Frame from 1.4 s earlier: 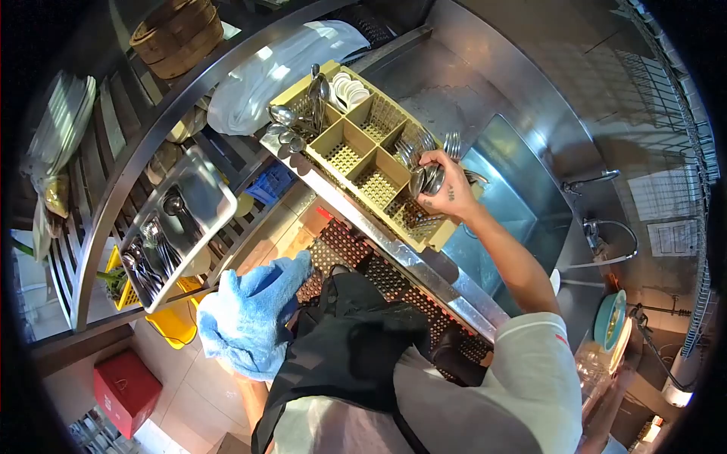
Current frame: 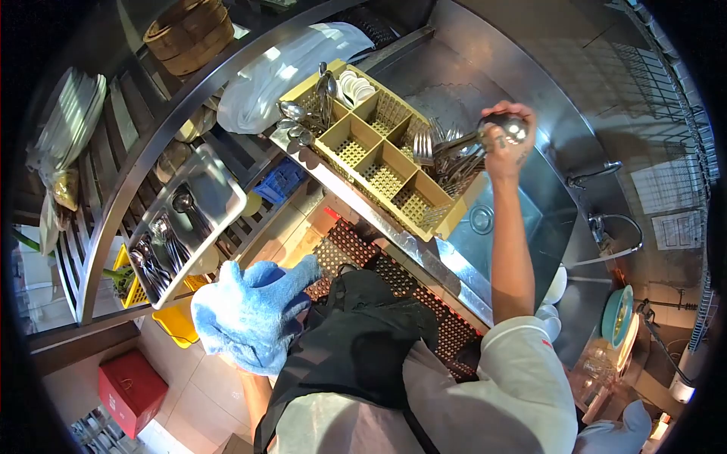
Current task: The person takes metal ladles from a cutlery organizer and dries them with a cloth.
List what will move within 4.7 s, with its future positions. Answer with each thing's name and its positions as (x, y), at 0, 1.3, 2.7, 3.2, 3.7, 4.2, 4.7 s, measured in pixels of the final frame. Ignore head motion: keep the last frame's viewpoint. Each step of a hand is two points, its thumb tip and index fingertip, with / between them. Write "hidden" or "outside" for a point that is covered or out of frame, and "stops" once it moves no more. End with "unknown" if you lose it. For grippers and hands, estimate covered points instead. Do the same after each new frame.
blue cloth: (250, 314) (215, 348) (133, 415) (142, 403) (174, 351) (199, 330) (192, 305)
bunch of metal ladles: (494, 134) (188, 304) (71, 385) (100, 399) (120, 392) (150, 351) (173, 297)
left hand: (259, 289)/(263, 266) (216, 340)/(215, 328) (98, 417)/(97, 403) (129, 422)/(127, 412) (143, 401)/(144, 395) (169, 363)/(168, 355) (192, 320)/(184, 312)
right hand: (493, 121)/(512, 107) (179, 304)/(179, 287) (205, 341)/(202, 338) (169, 297)/(172, 299) (200, 287)/(207, 283) (229, 281)/(226, 265) (187, 266)/(185, 267)

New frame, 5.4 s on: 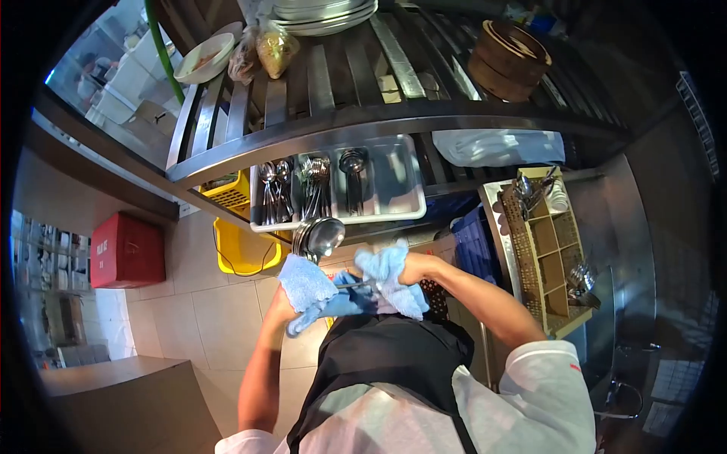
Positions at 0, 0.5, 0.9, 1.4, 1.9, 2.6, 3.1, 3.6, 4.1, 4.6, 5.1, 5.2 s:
blue cloth: (352, 289) (361, 267) (331, 292) (322, 258) (335, 257) (381, 255) (355, 238) (332, 259) (350, 240) (367, 245) (372, 252) (375, 250)
bunch of metal ladles: (318, 241) (328, 243) (321, 247) (285, 234) (290, 235) (349, 235) (335, 215) (311, 211) (318, 226) (331, 228) (343, 228) (343, 227)
metal ladle: (361, 286) (377, 208) (375, 211) (371, 216) (355, 219) (389, 194) (389, 160) stops
metal ladle: hidden hidden hidden hidden hidden hidden (369, 213) (341, 247) (373, 186) (366, 238) (394, 199) (392, 193)
left hand: (319, 291)/(320, 277) (355, 285)/(359, 276) (313, 303)/(317, 288) (312, 273)/(313, 265) (327, 275)/(331, 267) (361, 269)/(362, 263) (351, 246)/(353, 247) (313, 259)/(313, 245) (343, 265)/(349, 255) (345, 274)/(349, 264) (359, 254)/(361, 248) (360, 255)/(362, 249)
right hand: (394, 276)/(383, 273) (377, 218)/(371, 216) (372, 294)/(356, 282) (339, 239)/(334, 234) (362, 197)/(360, 191) (399, 230)/(397, 228) (390, 207)/(384, 204) (370, 236)/(359, 235) (366, 209)/(361, 201) (390, 203)/(387, 188) (384, 218)/(385, 225) (395, 212)/(392, 218)

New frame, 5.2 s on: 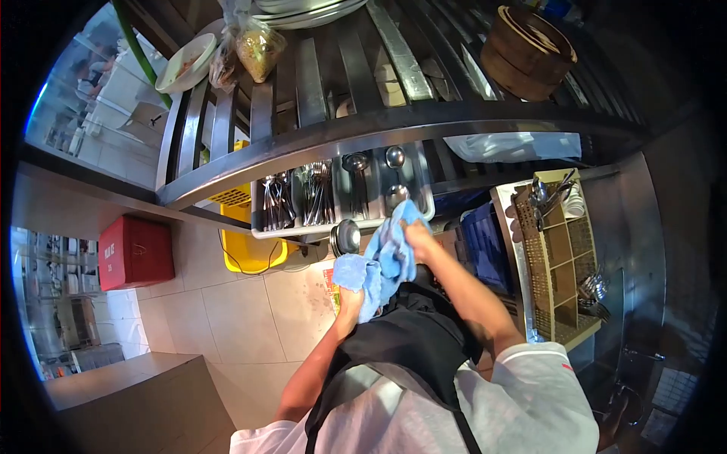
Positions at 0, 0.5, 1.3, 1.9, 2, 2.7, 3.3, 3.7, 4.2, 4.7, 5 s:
blue cloth: (381, 259) (366, 256) (376, 246) (361, 262) (365, 257) (362, 253) (370, 250) (370, 260) (362, 255) (355, 246) (363, 242)
bunch of metal ladles: (345, 238) (352, 231) (343, 228) (339, 229) (338, 224) (335, 220) (334, 226) (349, 224) (357, 237) (318, 224) (325, 229)
metal ladle: (398, 196) (391, 157) (391, 157) (391, 157) (391, 157) (391, 157) (391, 157) (391, 157) hidden hidden hidden
metal ladle: hidden hidden (379, 238) (371, 258) (370, 248) (357, 242) (373, 221) (396, 205) (391, 157) stops
metal ladle: hidden hidden hidden hidden hidden hidden hidden hidden hidden (359, 237) (392, 194)
left hand: (364, 268)/(366, 261) (369, 264)/(372, 260) (355, 271)/(354, 263) (342, 280)/(340, 265) (346, 278)/(347, 265) (347, 281)/(349, 270) (350, 277)/(355, 267) (367, 268)/(361, 261) (353, 265)/(348, 256) (351, 261)/(346, 249) (357, 256)/(352, 247)
right hand: (402, 216)/(399, 221) (382, 216)/(375, 214) (414, 200)/(408, 197) (399, 226)/(397, 224) (399, 205)/(398, 206) (390, 198)/(397, 203) (396, 186)/(389, 178) (384, 237)/(381, 227) (386, 214)/(385, 210) (382, 198)/(377, 193) (387, 212)/(380, 205)

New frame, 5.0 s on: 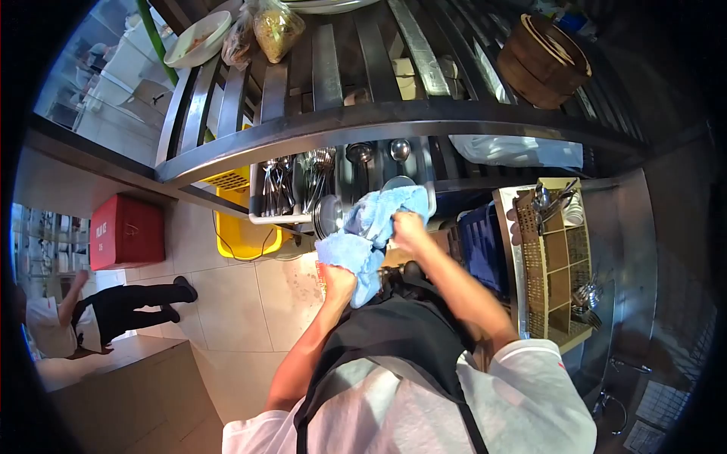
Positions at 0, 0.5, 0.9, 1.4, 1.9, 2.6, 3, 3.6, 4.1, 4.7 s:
blue cloth: (366, 233) (370, 224) (382, 242) (362, 233) (367, 234) (365, 227) (382, 252) (355, 228) (371, 218) (374, 226)
bunch of metal ladles: (328, 217) (337, 205) (356, 227) (345, 213) (340, 215) (348, 205) (360, 230) (316, 194) (364, 228) (328, 204)
metal ladle: (399, 187) (406, 177) (402, 178) (402, 149) (402, 149) (402, 149) (402, 149) hidden hidden hidden
metal ladle: hidden hidden hidden (376, 212) (368, 228) (389, 177) (402, 181) (400, 150) stops
metal ladle: hidden hidden hidden hidden hidden hidden hidden (350, 238) (381, 184) (358, 230)
left hand: (359, 247)/(354, 238) (358, 237)/(353, 226) (364, 256)/(366, 252) (349, 250)/(344, 236) (346, 254)/(346, 241) (363, 239)/(359, 228) (367, 258)/(366, 252) (331, 229)/(329, 224) (382, 256)/(377, 248) (337, 247)/(335, 242)
right hand: (391, 205)/(385, 197) (395, 191)/(390, 187) (405, 204)/(399, 200) (396, 195)/(392, 188) (399, 187)/(394, 183) (384, 192)/(378, 193) (400, 210)/(396, 209) (390, 229)/(386, 214) (386, 182)/(384, 177) (389, 195)/(388, 184)

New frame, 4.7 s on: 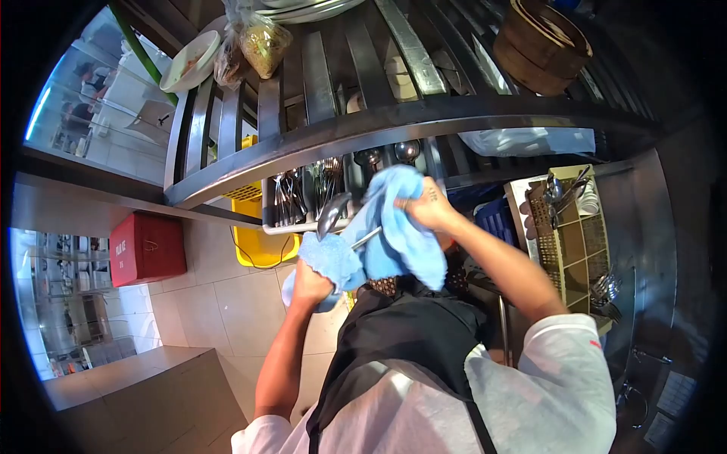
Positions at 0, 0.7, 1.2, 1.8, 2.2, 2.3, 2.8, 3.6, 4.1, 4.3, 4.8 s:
blue cloth: (381, 233) (391, 247) (362, 238) (381, 223) (372, 243) (368, 242) (391, 254) (362, 256) (369, 239) (368, 241) (388, 251)
bunch of metal ladles: (333, 215) (371, 232) (336, 211) (341, 210) (345, 217) (347, 213) (369, 239) (342, 207) (338, 224) (339, 231) (373, 233)
metal ladle: (366, 238) (406, 178) (405, 151) (405, 151) (405, 151) (405, 151) (405, 151) hidden hidden hidden hidden
metal ladle: hidden hidden (365, 229) (399, 182) (376, 238) (377, 236) (406, 201) (404, 151) stops
metal ladle: hidden hidden hidden hidden hidden hidden hidden (355, 259) (396, 199) (358, 244) (409, 214)
left hand: (345, 257)/(343, 252) (377, 262)/(377, 253) (349, 246)/(345, 239) (367, 245)/(361, 233) (355, 258)/(356, 253) (356, 254)/(358, 248) (372, 263)/(374, 256) (336, 244)/(333, 229) (361, 257)/(358, 250) (345, 268)/(344, 254) (376, 260)/(379, 256)
right hand: (394, 200)/(392, 189) (404, 205)/(398, 205) (394, 196)/(390, 191) (397, 191)/(394, 184) (400, 212)/(391, 208) (398, 202)/(390, 195) (397, 227)/(401, 234) (388, 260)/(379, 249) (395, 201)/(391, 194) (392, 198)/(388, 189) (398, 234)/(396, 232)

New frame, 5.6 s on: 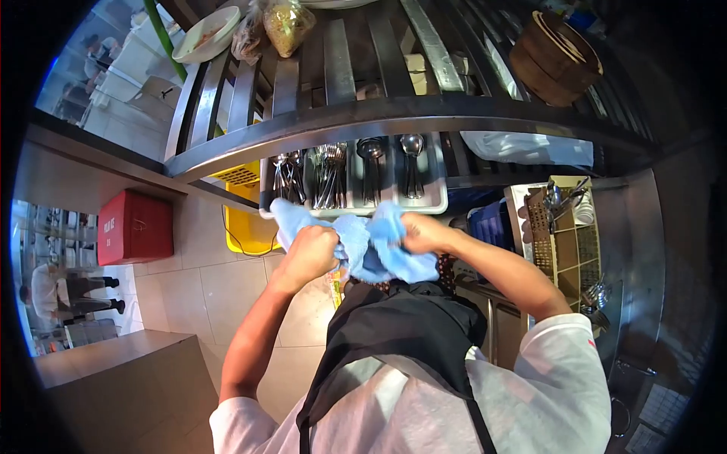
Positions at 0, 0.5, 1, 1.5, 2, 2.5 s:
blue cloth: (361, 241) (380, 224) (373, 218) (386, 248) (349, 281) (345, 267)
metal ladle: hidden (394, 191) (412, 183) (415, 167) (402, 162) (388, 156)
left hand: (332, 246)/(329, 240) (365, 240)/(363, 242) (370, 232)/(364, 228) (356, 259)/(360, 255) (281, 263)/(282, 248) unknown
right hand: (398, 234)/(392, 227) (406, 181)/(402, 176) (397, 187)/(388, 183) (413, 193)/(412, 197) (451, 244)/(433, 240) (464, 238)/(456, 240)

